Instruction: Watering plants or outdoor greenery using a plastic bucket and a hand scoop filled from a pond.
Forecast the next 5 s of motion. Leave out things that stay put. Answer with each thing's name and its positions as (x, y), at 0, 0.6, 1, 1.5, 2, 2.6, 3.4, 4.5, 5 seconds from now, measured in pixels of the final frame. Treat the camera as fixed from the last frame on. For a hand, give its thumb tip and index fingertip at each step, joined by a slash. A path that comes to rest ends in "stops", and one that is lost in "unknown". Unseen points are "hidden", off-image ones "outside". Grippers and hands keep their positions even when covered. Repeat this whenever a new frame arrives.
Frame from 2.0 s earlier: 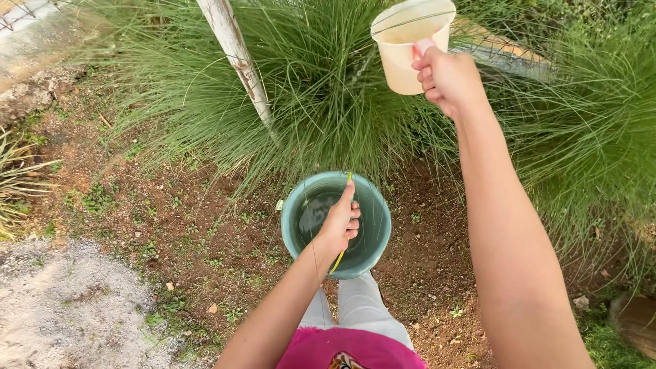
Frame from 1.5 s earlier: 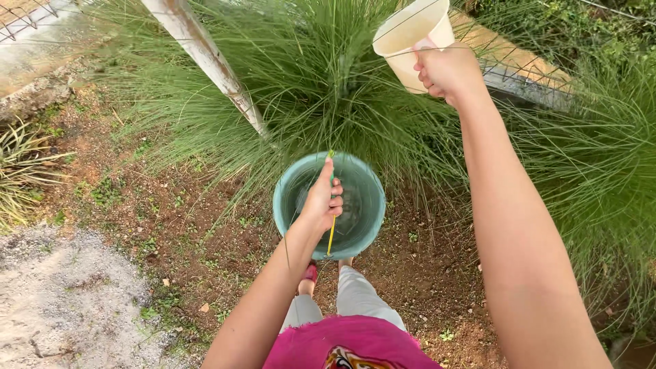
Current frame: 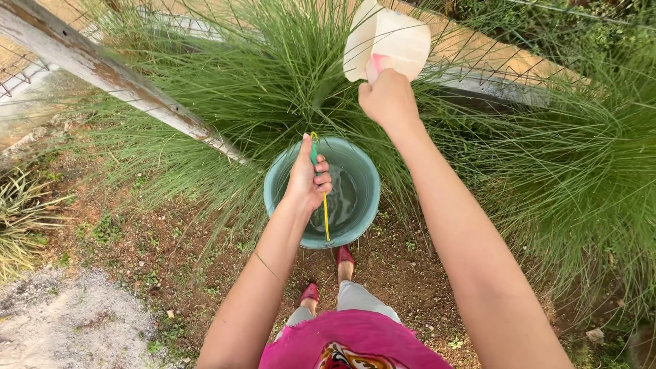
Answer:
green plastic bucket with yellow handle: (323, 193) (328, 192) (327, 191) (328, 193) (320, 207) (308, 219) (306, 217) (321, 196) (327, 185)
cream plastic scoop with pink handle: (386, 43) (382, 33) (383, 27) (364, 9) (385, 158) (326, 197) (339, 193) (393, 36) (382, 5)
left hand: (304, 134)/(317, 160) (309, 130)/(322, 156) (309, 131)/(322, 156) (309, 132)/(321, 159) (304, 143)/(320, 171) (293, 151)/(312, 180) (286, 149)/(307, 176) (302, 125)/(323, 152) (307, 115)/(328, 143)
right hand: (367, 85)/(382, 88) (356, 85)/(372, 87) (356, 88)/(371, 89) (356, 96)/(364, 97) (395, 225)/(409, 222) (326, 231)/(338, 235) (364, 219)/(350, 228) (373, 83)/(382, 82) (369, 81)/(374, 77)

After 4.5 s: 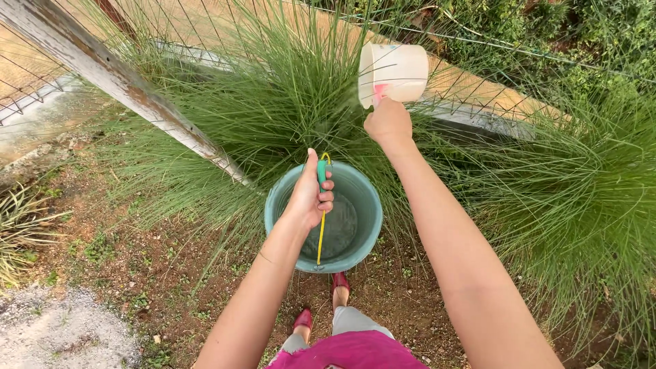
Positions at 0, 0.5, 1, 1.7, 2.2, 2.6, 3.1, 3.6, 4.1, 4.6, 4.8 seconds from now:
green plastic bucket with yellow handle: (324, 216) (330, 206) (327, 216) (309, 298) (339, 366) outside outside outside outside outside outside
cream plastic scoop with pink handle: (393, 74) (383, 47) (384, 57) (441, 287) (433, 358) outside outside (407, 363) outside outside outside
left hand: (308, 150)/(327, 175) (313, 140)/(331, 166) (312, 147)/(330, 174) (355, 278)/(344, 286) outside outside/(287, 360) outside outside outside outside outside
right hand: (374, 114)/(382, 113) (370, 112)/(375, 108) (388, 141)/(393, 126) (366, 309)/(387, 318) outside outside outside outside outside outside outside

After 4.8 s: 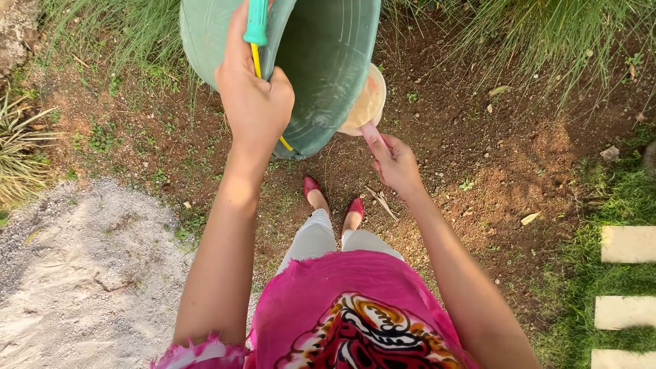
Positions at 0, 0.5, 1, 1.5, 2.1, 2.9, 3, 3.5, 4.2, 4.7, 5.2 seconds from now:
green plastic bucket with yellow handle: (289, 62) (299, 58) (381, 85) (456, 87) (449, 70) (468, 63) (467, 61) (473, 53) (517, 47) outside outside
cream plastic scoop with pink handle: (367, 100) (369, 99) (450, 123) (568, 65) (504, 73) (512, 22) (524, 7) (573, 10) (547, 97) (540, 70) (520, 32)
left hand: (271, 69)/outside (293, 66)/(272, 4) (328, 104)/(292, 36) (413, 79)/(406, 26) (421, 63)/(419, 30) (445, 62)/(439, 35) (446, 59)/(440, 32) (451, 51)/(444, 22) (491, 50)/(484, 10) outside outside
right hand: (374, 141)/(368, 141) (380, 141)/(373, 140) (445, 162)/(436, 161) (561, 111)/(547, 113) (509, 106)/(499, 110) (522, 19)/(511, 22) (535, 5)/(525, 10) (565, 43)/(555, 45) (541, 131)/(534, 136) (528, 96)/(513, 104) (512, 72)/(500, 74)

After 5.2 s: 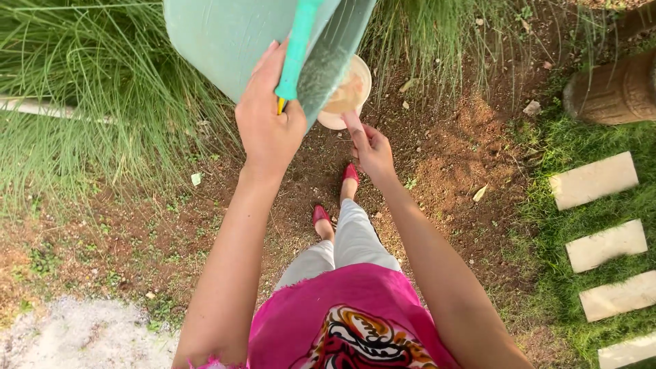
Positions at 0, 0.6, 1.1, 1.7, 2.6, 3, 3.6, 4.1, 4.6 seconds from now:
green plastic bucket with yellow handle: (266, 46) (193, 103) (175, 250) (209, 217) (211, 190) (210, 206) (166, 93) (121, 41) (88, 4)
cream plastic scoop with pink handle: (347, 90) (303, 114) (277, 158) (211, 92) (237, 48) (237, 70) outside outside outside
left hand: (283, 94)/(281, 40) (190, 141)/(152, 102) (161, 296)/(104, 300) (201, 258)/(159, 264) (204, 230)/(164, 236) (201, 242)/(160, 246) (150, 141)/(99, 146) (99, 87)/(46, 92) (67, 53)/(14, 56)
right hand: (354, 131)/(349, 129) (321, 152)/(317, 151) (306, 177)/(306, 181) (213, 91)/(222, 101) (274, 61)/(273, 68) (284, 80)/(285, 82) outside outside outside

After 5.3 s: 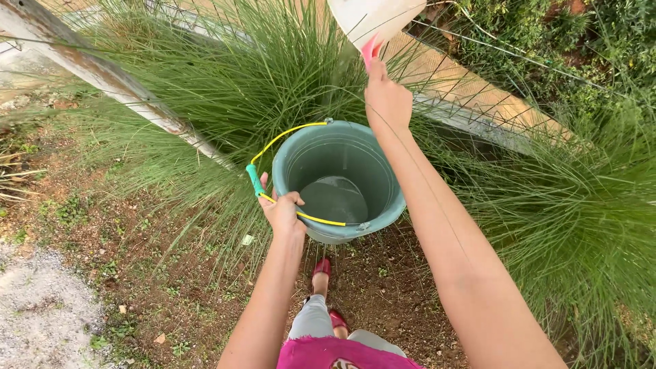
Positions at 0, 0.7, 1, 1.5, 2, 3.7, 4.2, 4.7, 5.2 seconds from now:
green plastic bucket with yellow handle: (339, 181) (314, 300) (269, 367) outside (270, 342) (281, 222) (275, 230) (269, 253) (274, 229)
cream plastic scoop with pink handle: (373, 16) (314, 295) (278, 337) outside (269, 342) (276, 229) (268, 237) (263, 259) (268, 232)
left hand: (300, 197)/(264, 173) (287, 310)/(265, 305) outside/(248, 368) outside (259, 344)/(249, 362) (261, 238)/(264, 237) (251, 248)/(253, 249) (243, 270)/(245, 270) (246, 250)/(248, 249)
right hand: (373, 88)/(379, 65) (336, 345)/(337, 317) outside/(292, 362) (312, 314)/(320, 297) (314, 259)/(355, 237) (331, 145)/(336, 142) (332, 201)/(341, 188) (332, 237)/(359, 224) (330, 153)/(356, 156)

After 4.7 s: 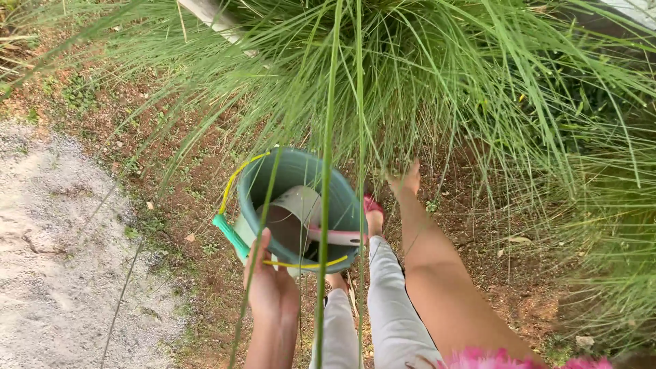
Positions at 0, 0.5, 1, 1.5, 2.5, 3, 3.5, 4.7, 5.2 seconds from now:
green plastic bucket with yellow handle: (300, 211) (310, 177) (312, 169) (305, 164) outside outside outside outside outside
cream plastic scoop with pink handle: (291, 219) (301, 181) (301, 175) (296, 171) outside outside outside outside outside
left hand: (262, 236)/(265, 233) (266, 210)/(270, 206) (273, 201)/(279, 195) (259, 202)/(263, 200) outside outside outside outside outside
right hand: (383, 172)/(421, 158) (405, 47)/(445, 56) outside (395, 2)/(413, 3) (319, 317)/(319, 300) (217, 342)/(235, 319) (182, 236)/(193, 212) (181, 198)/(192, 178) (225, 93)/(223, 93)

